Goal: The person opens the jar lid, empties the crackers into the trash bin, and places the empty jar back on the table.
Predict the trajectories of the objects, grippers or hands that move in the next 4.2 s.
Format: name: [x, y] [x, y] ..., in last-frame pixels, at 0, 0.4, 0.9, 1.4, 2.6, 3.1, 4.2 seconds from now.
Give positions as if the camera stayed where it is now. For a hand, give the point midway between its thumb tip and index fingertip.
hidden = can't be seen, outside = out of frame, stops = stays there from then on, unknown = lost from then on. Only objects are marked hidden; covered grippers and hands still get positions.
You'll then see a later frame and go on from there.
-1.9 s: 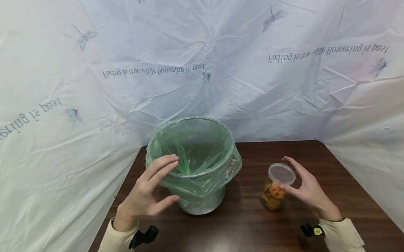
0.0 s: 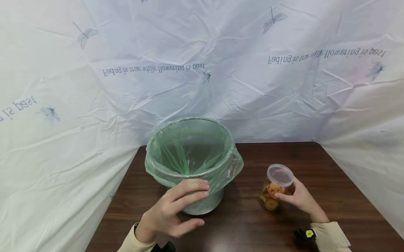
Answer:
clear plastic cracker jar: [273, 194] [276, 195] [276, 195] [273, 193] [270, 194] [272, 198] [266, 202]
clear plastic jar lid: [280, 174] [283, 176] [282, 176] [280, 175] [277, 175] [278, 179] [273, 184]
left hand: [208, 212] [224, 222] [230, 223] [230, 213] [236, 206] [242, 211] [245, 207]
right hand: [280, 185] [282, 187] [282, 188] [278, 186] [275, 187] [277, 192] [270, 196]

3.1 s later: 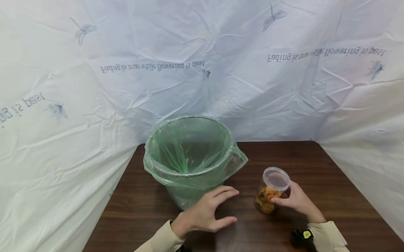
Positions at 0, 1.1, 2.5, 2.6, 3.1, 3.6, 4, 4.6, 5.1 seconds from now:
clear plastic cracker jar: [270, 196] [264, 200] [264, 200] [264, 200] [264, 200] [264, 200] [264, 201] [261, 203] [259, 203]
clear plastic jar lid: [276, 178] [271, 182] [271, 182] [271, 182] [271, 182] [271, 182] [270, 183] [267, 185] [265, 185]
left hand: [240, 208] [243, 205] [249, 200] [250, 200] [251, 199] [251, 195] [252, 195] [253, 195] [255, 193]
right hand: [275, 191] [268, 194] [268, 196] [268, 196] [267, 197] [268, 197] [267, 199] [264, 200] [262, 201]

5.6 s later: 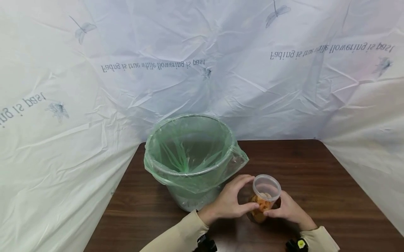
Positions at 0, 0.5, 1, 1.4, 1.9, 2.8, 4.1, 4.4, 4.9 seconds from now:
left hand: [260, 194] [262, 192] [263, 190] [265, 189] [267, 190] stops

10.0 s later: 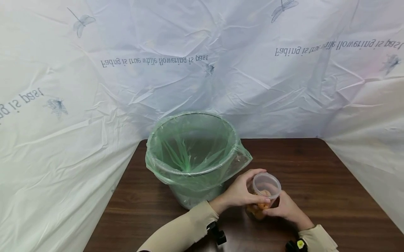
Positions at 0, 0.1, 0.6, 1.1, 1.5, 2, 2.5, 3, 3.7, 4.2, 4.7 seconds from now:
right hand: [264, 204] [265, 203] [264, 202] [263, 201] [262, 201] [261, 196] [261, 197] [260, 200] stops

